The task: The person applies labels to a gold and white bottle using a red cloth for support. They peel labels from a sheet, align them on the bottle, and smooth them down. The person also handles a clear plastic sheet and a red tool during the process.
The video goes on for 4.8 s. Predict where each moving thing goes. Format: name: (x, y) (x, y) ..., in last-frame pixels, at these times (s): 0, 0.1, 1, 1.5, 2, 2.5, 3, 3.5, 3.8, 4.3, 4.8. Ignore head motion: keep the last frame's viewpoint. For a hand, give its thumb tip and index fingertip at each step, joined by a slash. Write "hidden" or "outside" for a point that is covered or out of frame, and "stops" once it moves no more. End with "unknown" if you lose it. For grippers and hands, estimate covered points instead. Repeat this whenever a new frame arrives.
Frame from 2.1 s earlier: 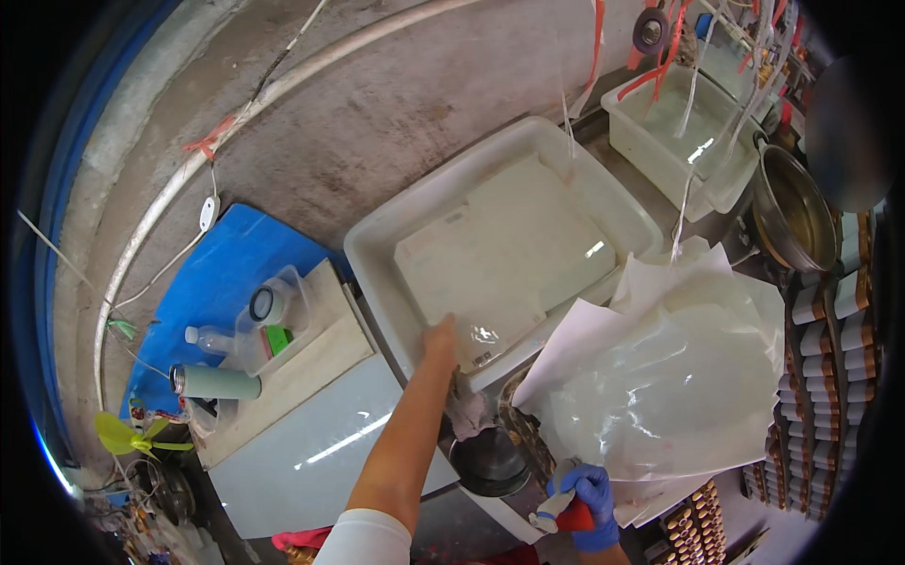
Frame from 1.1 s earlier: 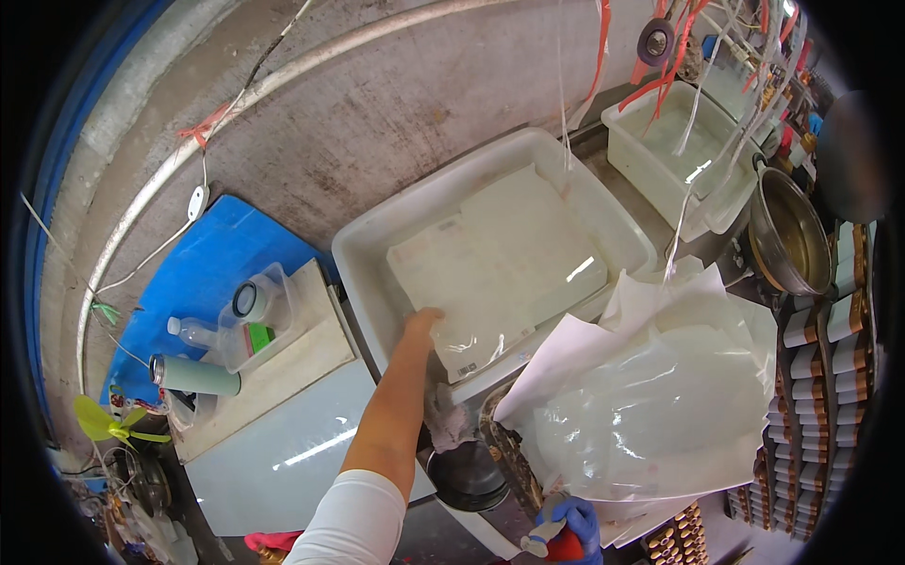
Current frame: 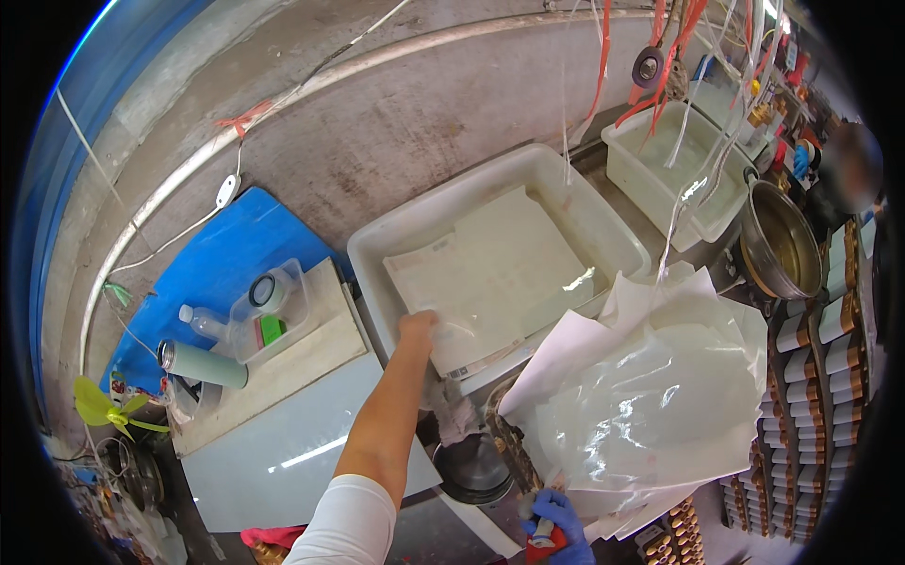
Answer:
printed label sheet: (484, 280) (485, 280) (455, 288) (423, 316) (364, 385) (326, 433) (329, 445) (351, 462) (363, 509) (406, 525) (405, 534)
wet white cover sheet: (488, 277) (489, 277) (461, 286) (428, 313) (367, 385) (330, 433) (331, 446) (354, 465) (366, 510) (406, 525) (405, 534)
red squeegee: (546, 545) (544, 544) (524, 474) (507, 421) (501, 445) (478, 470) (465, 481) (510, 535) (492, 559) outside outside
small grey wiping pad: (534, 511) (531, 504) (493, 423) (497, 392) hidden hidden hidden hidden hidden hidden hidden
left hand: (434, 317)/(427, 315) (436, 315)/(429, 315) (412, 308)/(403, 294) (379, 324)/(378, 310) (324, 423)/(327, 389) (290, 484)/(288, 456) (253, 473)/(261, 443) (208, 496)/(220, 457) (295, 544)/(299, 519) (359, 555)/(358, 541) (356, 551)/(355, 536)
right hand: (541, 505)/(534, 505) (532, 508)/(529, 499) (506, 431)/(497, 415) (506, 357)/(481, 362) (496, 383)/(494, 407) (455, 418)/(458, 430) (454, 437)/(448, 439) (513, 506)/(494, 484) (487, 541)/(486, 517) (474, 547)/(475, 554) (468, 545)/(472, 551)

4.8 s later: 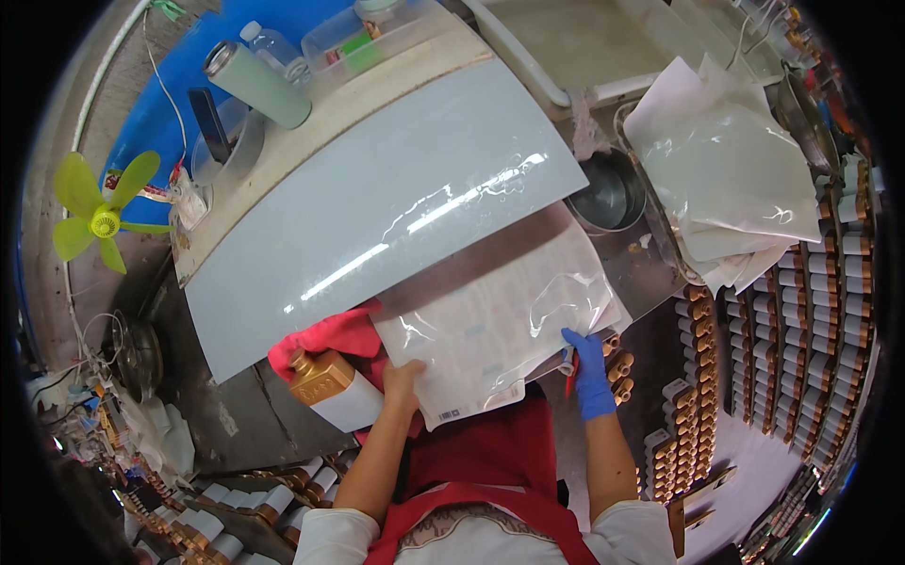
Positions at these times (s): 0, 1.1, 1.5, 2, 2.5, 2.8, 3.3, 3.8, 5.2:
printed label sheet: (495, 318) (489, 296) (501, 273) (483, 309) stops
wet white cover sheet: (495, 318) (492, 302) (503, 279) (484, 315) (496, 305) stops
red squeegee: (571, 376) (594, 336) (597, 304) (612, 352) (510, 451) (523, 455) (540, 461) (511, 461) (459, 488)
small grey wiping pad: hidden hidden hidden hidden hidden (539, 434) (506, 439) (519, 432) (437, 444)
left hand: (422, 363)/(417, 344) (417, 361)/(403, 323) (430, 339)/(419, 311) (431, 402)/(407, 373) (505, 410)/(515, 409) (526, 415)/(532, 404) (514, 433)/(519, 423) (503, 440)/(518, 411) (403, 484)/(405, 428)
right hand: (566, 330)/(569, 339) (588, 302)/(591, 282) (596, 276)/(600, 266) (608, 315)/(613, 300) (527, 421)/(545, 409) (552, 446)/(571, 441) (527, 443)/(523, 430) (515, 437)/(519, 425) (435, 460)/(429, 450)

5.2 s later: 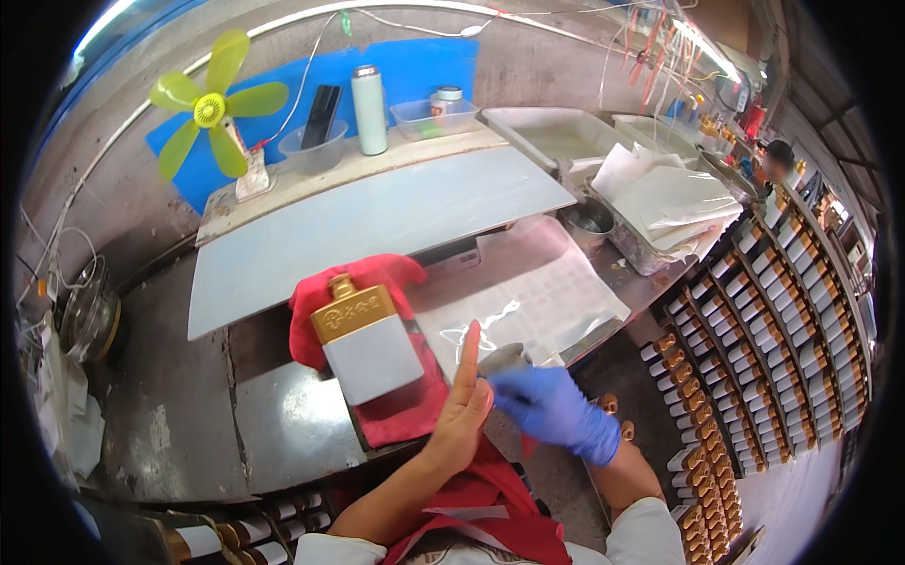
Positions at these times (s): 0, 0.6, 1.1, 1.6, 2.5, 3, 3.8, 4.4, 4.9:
wet white cover sheet: (520, 299) (511, 314) (513, 303) (569, 276) (689, 167) (666, 200) stops
red squeegee: (529, 444) (512, 431) (543, 393) (637, 341) (745, 219) (600, 329) (564, 410) (536, 431) (542, 421)
small grey wiping pad: (503, 360) (289, 408) (302, 407) (312, 411) (289, 390) hidden hidden hidden hidden
left hand: (477, 383)/(471, 328) (273, 404)/(276, 395) (303, 404)/(298, 393) (312, 407)/(310, 403) (287, 380)/(285, 378) (315, 370)/(305, 357) (342, 378)/(323, 360) (349, 372)/(332, 355) (350, 368)/(334, 351)
right hand: (496, 399)/(491, 378) (472, 409)/(474, 386) (507, 360)/(509, 361) (629, 297)/(643, 286) (748, 182)/(744, 176) (565, 306)/(562, 294) (552, 367)/(570, 362) (541, 384)/(547, 397) (541, 378)/(552, 391)

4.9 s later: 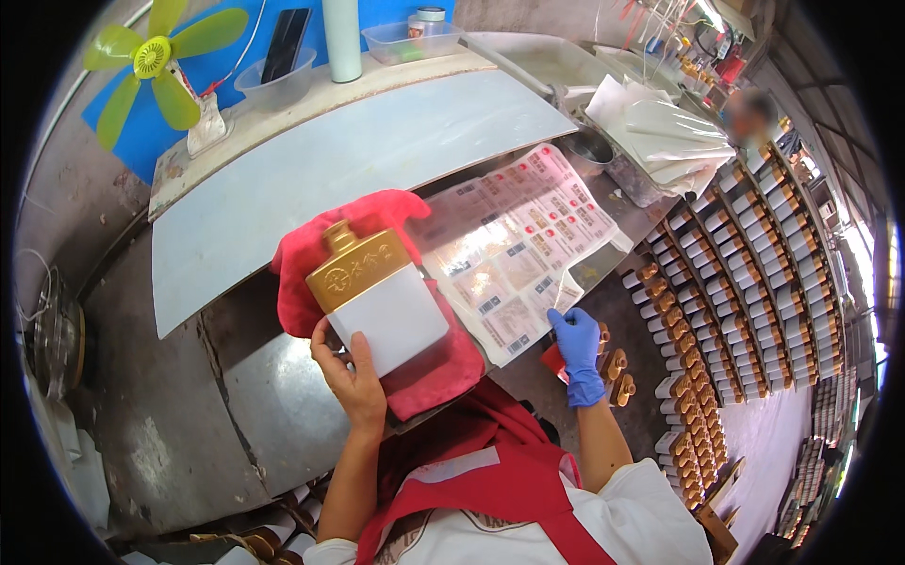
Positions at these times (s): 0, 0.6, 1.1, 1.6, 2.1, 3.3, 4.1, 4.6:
clear printed label: (546, 292) (552, 296) (552, 299) (549, 298) (559, 306) (553, 306) (575, 315) (565, 283)
red squeegee: (554, 359) (557, 363) (578, 378) (558, 371) (614, 352) (593, 358) (631, 364) (596, 337)
small blue-handled blade: hidden hidden hidden hidden hidden (580, 315) (580, 299) (580, 285)
left hand: (356, 336)/(330, 318) (351, 335)/(327, 318) (351, 338)/(325, 320) (346, 339)/(329, 320) (347, 343)/(321, 325) (334, 342)/(316, 323) (545, 327)/(536, 289) (563, 289)/(560, 279)
right hand: (550, 314)/(561, 326) (556, 317)/(563, 324) (571, 322)/(571, 333) (552, 323)/(560, 329) (588, 316)/(586, 325) (603, 304)/(579, 322) (606, 317)/(600, 308) (571, 303)/(561, 274)

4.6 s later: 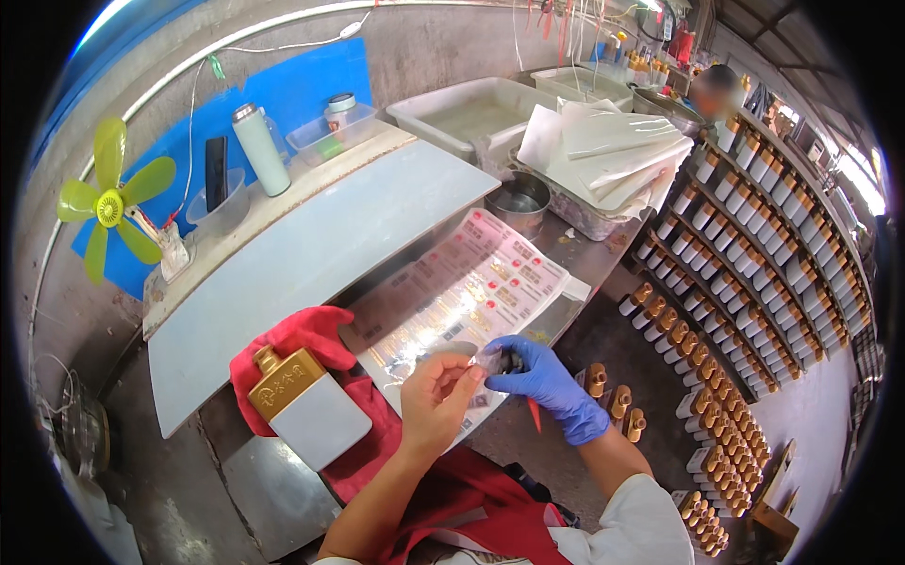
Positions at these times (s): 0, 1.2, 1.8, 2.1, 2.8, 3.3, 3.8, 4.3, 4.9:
clear printed label: (488, 364) (474, 350) (434, 371) (426, 378) (402, 383) (530, 201) (532, 195) (435, 361) (333, 423)
red squeegee: (534, 412) (545, 388) (486, 392) (504, 394) (481, 395) (574, 210) (566, 200) (507, 375) (399, 433)
small grey wiping pad: (455, 350) (421, 338) (394, 340) (378, 347) (345, 353) (248, 385) (222, 442) (243, 452) (260, 422)
small blue-handled blade: (509, 362) (492, 327) (450, 340) (357, 366) (324, 375) (233, 411) (216, 467) (241, 472) (262, 445)
left hand: (476, 377)/(473, 367) (440, 365)/(437, 357) (426, 370)/(423, 363) (413, 376)/(410, 369) (379, 383)/(377, 375) (287, 399)/(280, 400) (256, 446)/(250, 446) (282, 455)/(271, 448) (315, 430)/(270, 410)
right hand: (498, 384)/(489, 353) (495, 354)/(480, 320) (437, 362)/(429, 359) (447, 357)/(436, 351) (423, 372)/(413, 361) (535, 186)/(541, 187) (542, 175)/(544, 171) (446, 348)/(451, 335) (344, 404)/(350, 395)

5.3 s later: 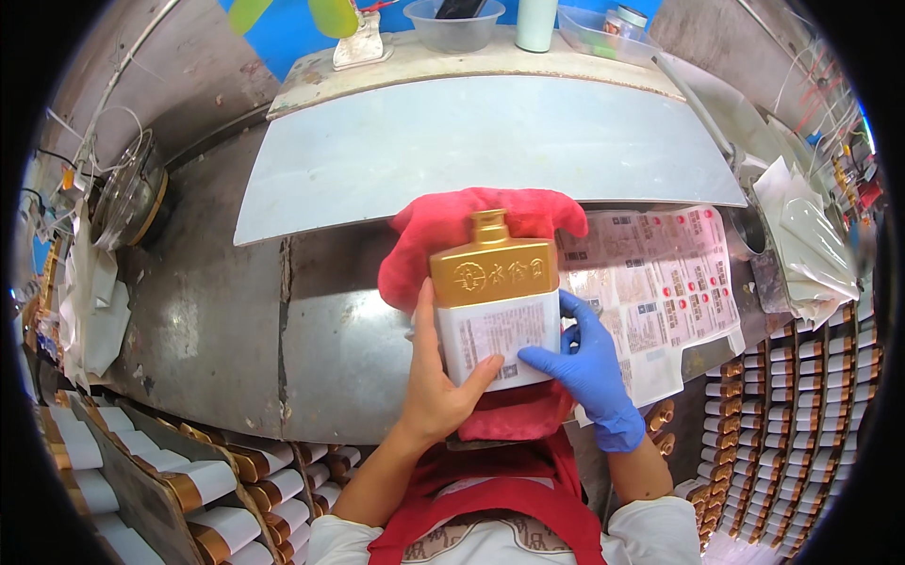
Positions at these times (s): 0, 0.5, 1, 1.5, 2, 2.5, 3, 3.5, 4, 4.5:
red squeegee: hidden hidden hidden (582, 383) (576, 380) hidden hidden hidden hidden (592, 329)
left hand: (498, 361)/(432, 283) (471, 326)/(430, 267) (473, 325)/(428, 266) (448, 357)/(431, 283) (454, 358)/(431, 286) (469, 358)/(432, 283) (478, 352)/(434, 282) stops
right hand: (525, 350)/(556, 292) (524, 329)/(549, 283) (525, 328)/(549, 281) (574, 306)/(554, 292) (570, 309)/(543, 301) (536, 331)/(550, 286) (524, 332)/(546, 284) (526, 331)/(546, 285) (549, 317)/(556, 281) (594, 335)/(613, 293)

